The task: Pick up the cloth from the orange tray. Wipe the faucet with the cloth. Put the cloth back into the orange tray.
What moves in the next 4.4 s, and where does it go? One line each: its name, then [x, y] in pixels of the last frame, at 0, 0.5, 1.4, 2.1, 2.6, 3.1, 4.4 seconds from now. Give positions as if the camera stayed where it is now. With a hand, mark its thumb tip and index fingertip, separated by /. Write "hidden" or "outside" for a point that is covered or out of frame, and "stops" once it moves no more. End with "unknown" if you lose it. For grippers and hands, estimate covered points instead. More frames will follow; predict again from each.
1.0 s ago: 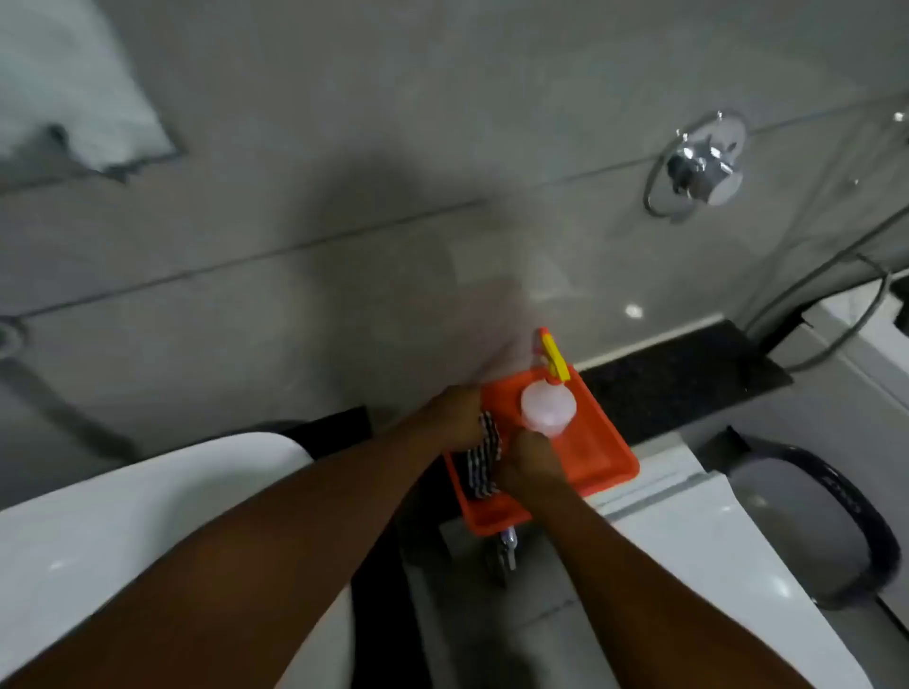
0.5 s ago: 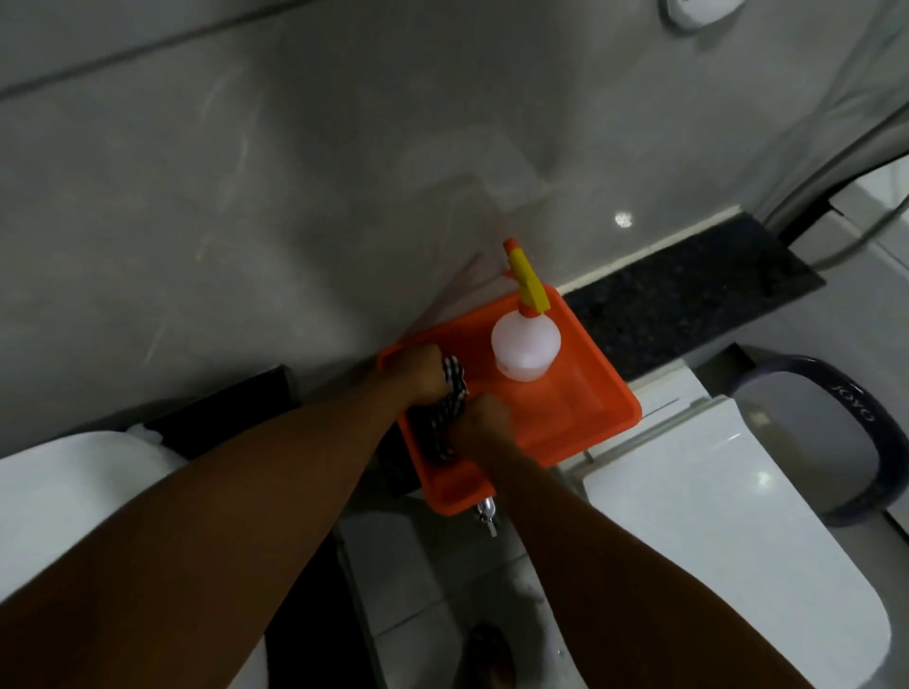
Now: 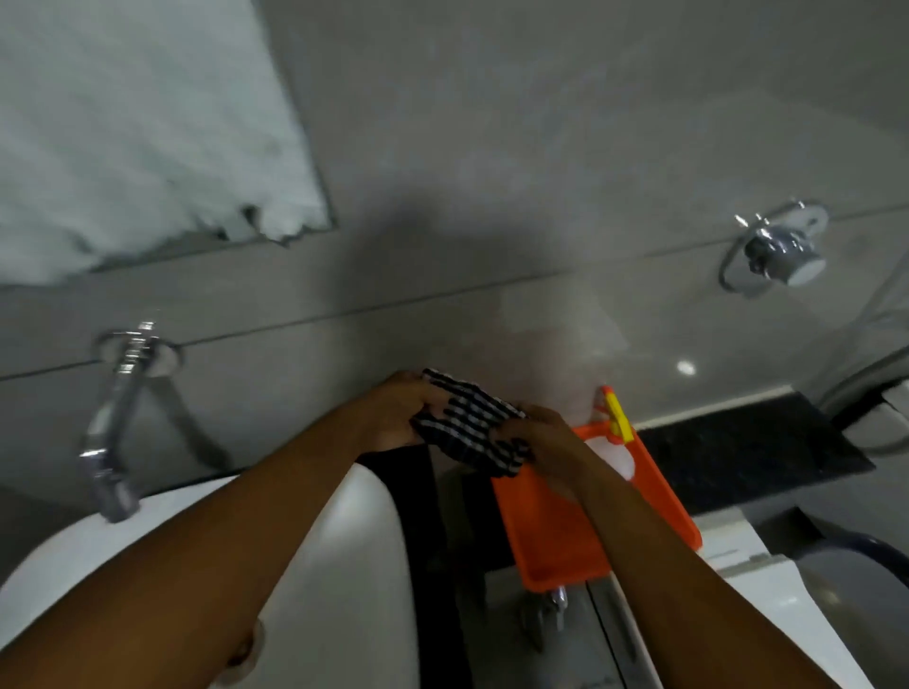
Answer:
black and white checkered cloth: [469, 423] [72, 376] [136, 369] [145, 372] [131, 449] [131, 378] [502, 480]
left hand: [448, 405]/[462, 401] outside/[40, 310] [128, 356]/[138, 364] [164, 366]/[157, 387] [132, 471]/[95, 454] [139, 372]/[157, 375] [479, 463]/[483, 441]
right hand: [496, 440]/[487, 429] [97, 373]/[94, 379] [200, 335]/[188, 286] [229, 342]/[204, 280] [226, 347]/[199, 279] [224, 346]/[190, 281] [514, 508]/[519, 501]

